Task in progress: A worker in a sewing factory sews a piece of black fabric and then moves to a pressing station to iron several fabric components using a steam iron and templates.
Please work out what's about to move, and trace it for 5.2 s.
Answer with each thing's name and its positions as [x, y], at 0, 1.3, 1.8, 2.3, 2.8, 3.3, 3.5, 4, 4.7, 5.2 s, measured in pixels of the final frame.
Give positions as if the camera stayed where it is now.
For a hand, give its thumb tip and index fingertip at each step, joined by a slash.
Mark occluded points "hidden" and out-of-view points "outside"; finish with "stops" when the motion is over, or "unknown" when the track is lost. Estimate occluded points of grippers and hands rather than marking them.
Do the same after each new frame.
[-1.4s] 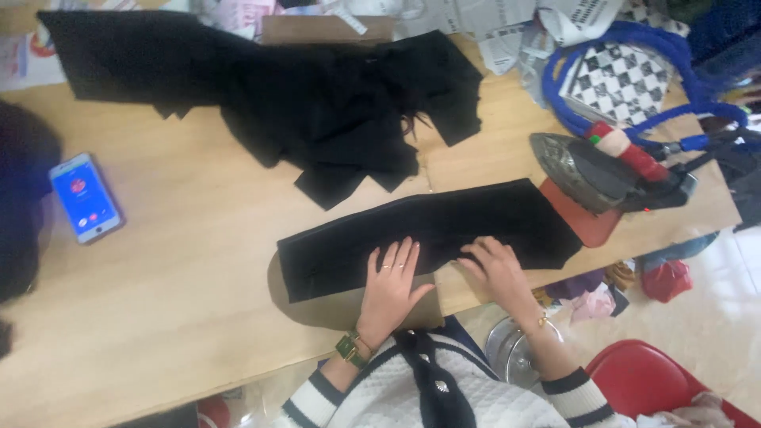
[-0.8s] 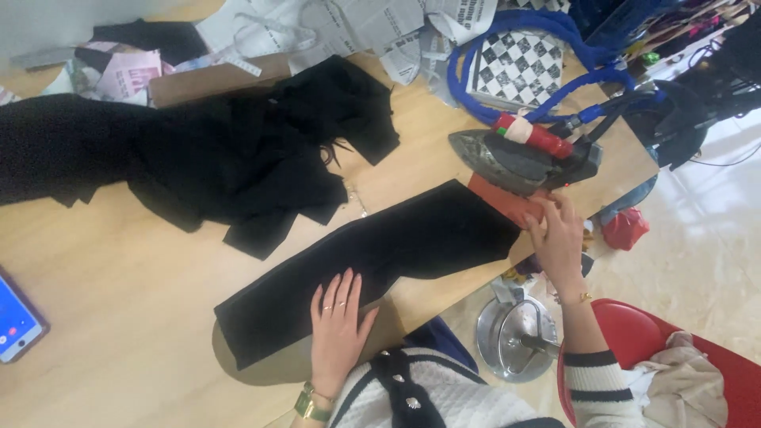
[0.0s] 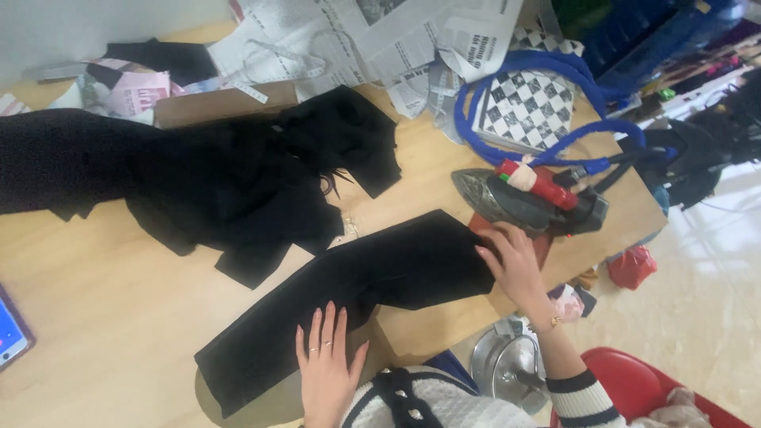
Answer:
black fabric sleeve piece: [351, 285] [347, 262] [333, 256] [330, 270] [328, 271] [330, 266] [332, 271] [321, 287] [320, 282] [323, 279]
olive pressing pad: [283, 398] [280, 341] [246, 343] [213, 386] [187, 403] [156, 418] stops
left hand: [367, 345]/[345, 311] [366, 310]/[341, 278] [361, 303]/[334, 272] [287, 322]/[242, 305] [225, 349]/[207, 336] [235, 328]/[218, 335] [215, 344]/[203, 351] [277, 356]/[252, 329] [296, 351]/[251, 322] [295, 339]/[255, 308]
right hand: [481, 248]/[482, 234] [400, 131]/[410, 112] [376, 196]/[376, 174] [317, 280]/[308, 251] [358, 266]/[353, 241] [374, 290]/[373, 270] [394, 281]/[390, 272] [409, 291]/[388, 274] [329, 230]/[337, 229] [276, 330]/[261, 297]

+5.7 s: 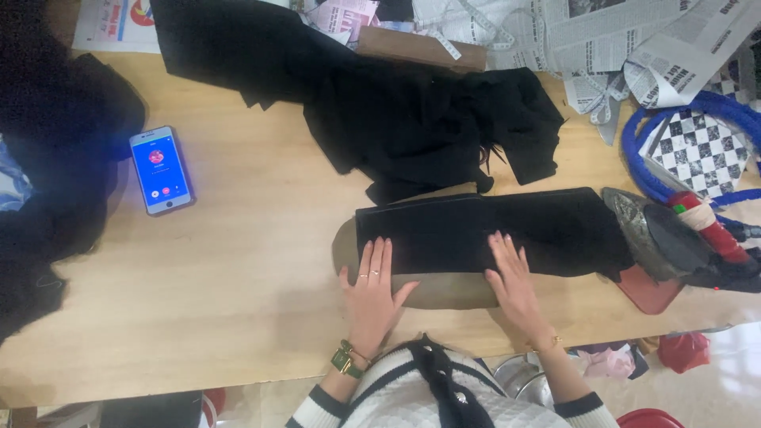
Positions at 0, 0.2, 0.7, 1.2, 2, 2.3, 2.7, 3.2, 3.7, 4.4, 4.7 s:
black fabric sleeve piece: [487, 235] [490, 235] [491, 236] [493, 233] [488, 240] [474, 241] [467, 243] [469, 219] [447, 232] [389, 263] [385, 260]
left hand: [419, 282]/[390, 242] [408, 272]/[387, 243] [378, 257]/[371, 245] [460, 356]/[479, 340] [484, 255]/[482, 225] [429, 224]/[408, 197] [429, 230]/[405, 206] [435, 212]/[407, 202] [371, 246]/[358, 242] [343, 254]/[334, 245] [357, 255]/[352, 255]
right hand: [484, 271]/[485, 239] [505, 272]/[508, 242] [411, 286]/[410, 250] [399, 305]/[396, 266] [380, 335]/[371, 298] [545, 254]/[546, 241] [554, 208]/[570, 187] [538, 181]/[556, 153] [542, 247]/[555, 223] [496, 238]/[494, 238] [476, 235]/[482, 231]

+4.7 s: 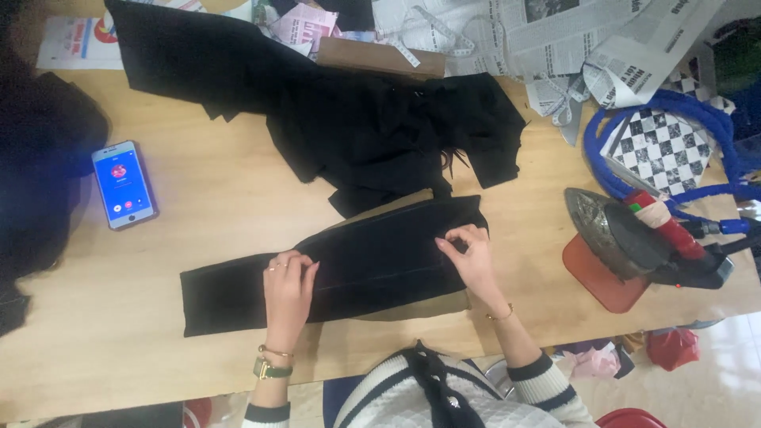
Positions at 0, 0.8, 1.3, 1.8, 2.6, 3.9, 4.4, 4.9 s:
black fabric sleeve piece: [345, 269] [344, 268] [343, 266] [339, 266] [344, 264] [334, 261] [341, 264] [379, 253]
left hand: [316, 265]/[311, 265] [415, 286]/[411, 259] [413, 285]/[413, 260] [414, 283]/[387, 251] [320, 293]/[295, 266] [391, 278]/[380, 241] [323, 250]/[315, 227] [358, 241]/[353, 225]
right hand: [437, 241]/[443, 237] [444, 214]/[444, 223] [438, 203]/[444, 210] [463, 216]/[472, 205] [425, 276]/[429, 242] [424, 269]/[438, 236] [427, 259]/[441, 231] [472, 250]/[479, 229]

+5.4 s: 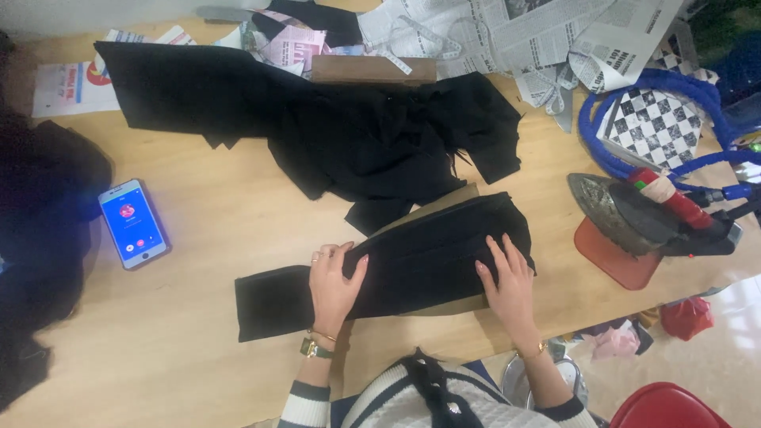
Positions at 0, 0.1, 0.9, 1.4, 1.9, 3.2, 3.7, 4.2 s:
black fabric sleeve piece: [386, 271] [383, 272] [376, 271] [389, 269] [391, 269] [406, 266] [410, 262] [409, 256]
left hand: [368, 256]/[355, 244] [367, 254]/[353, 239] [501, 296]/[486, 246] [520, 296]/[502, 239] [494, 306]/[473, 255] [526, 304]/[509, 247] [524, 283]/[494, 239] [515, 283]/[490, 239]
right hand: [478, 264]/[485, 237] [480, 267]/[486, 240] [487, 205]/[489, 204] [507, 201]/[512, 186] [477, 260]/[465, 231] [633, 268]/[652, 230] [687, 164]/[690, 131] [614, 114]/[589, 96]

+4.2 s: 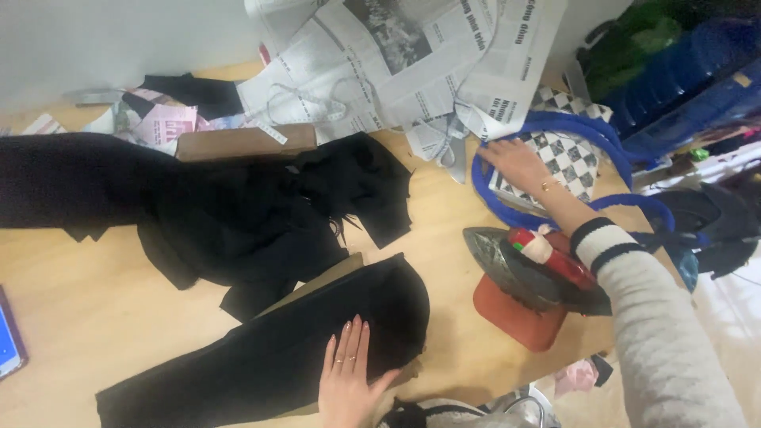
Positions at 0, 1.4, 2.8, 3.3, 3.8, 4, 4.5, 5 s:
black fabric sleeve piece: [274, 354] [259, 368] [244, 390] [240, 394] [221, 408] [203, 417] outside [184, 417]
steam iron with red handle: [535, 269] [535, 269] [535, 266] [537, 267] [449, 331] [416, 335] [321, 361] [368, 332]
left hand: [400, 368]/[366, 323] [398, 365]/[366, 323] [389, 368]/[355, 331] [376, 394]/[345, 342] [367, 401]/[334, 350] [325, 403]/[284, 363] [223, 413]/[202, 389] [209, 413]/[196, 387]
right hand: [507, 164]/[479, 148] [549, 145]/[528, 133] [524, 257]/[526, 224] [513, 255]/[527, 230] [426, 351]/[419, 305] [377, 366]/[372, 331] [254, 406]/[263, 372] [320, 369]/[324, 338]

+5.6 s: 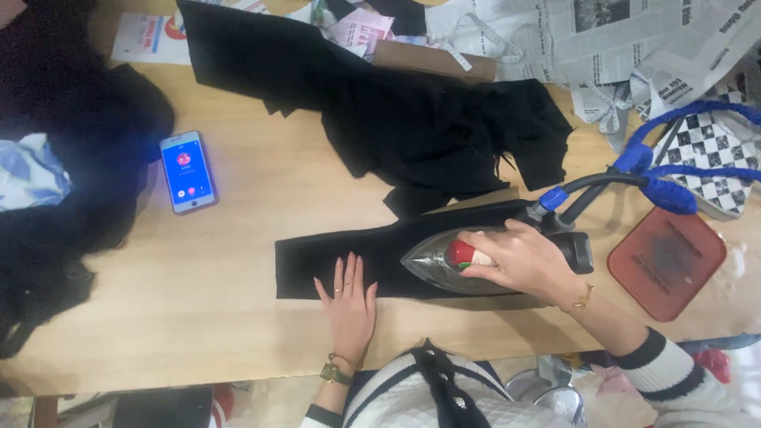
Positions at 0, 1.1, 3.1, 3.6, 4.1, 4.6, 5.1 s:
black fabric sleeve piece: [398, 256] [430, 248] [426, 245] [426, 245] [426, 245] [430, 248] [440, 250]
steam iron with red handle: [487, 259] [516, 252] [509, 251] [518, 250] [516, 255] [522, 255] [562, 261]
smartphone with blue screen: [187, 172] [187, 172] hidden [134, 290] [133, 317] [159, 315] [159, 315]
right hand: [464, 271]/[466, 235] [484, 260]/[502, 237] [472, 268]/[480, 232] [488, 262]/[503, 233] [483, 266]/[498, 240] [491, 263]/[501, 236] [538, 262]/[546, 241]

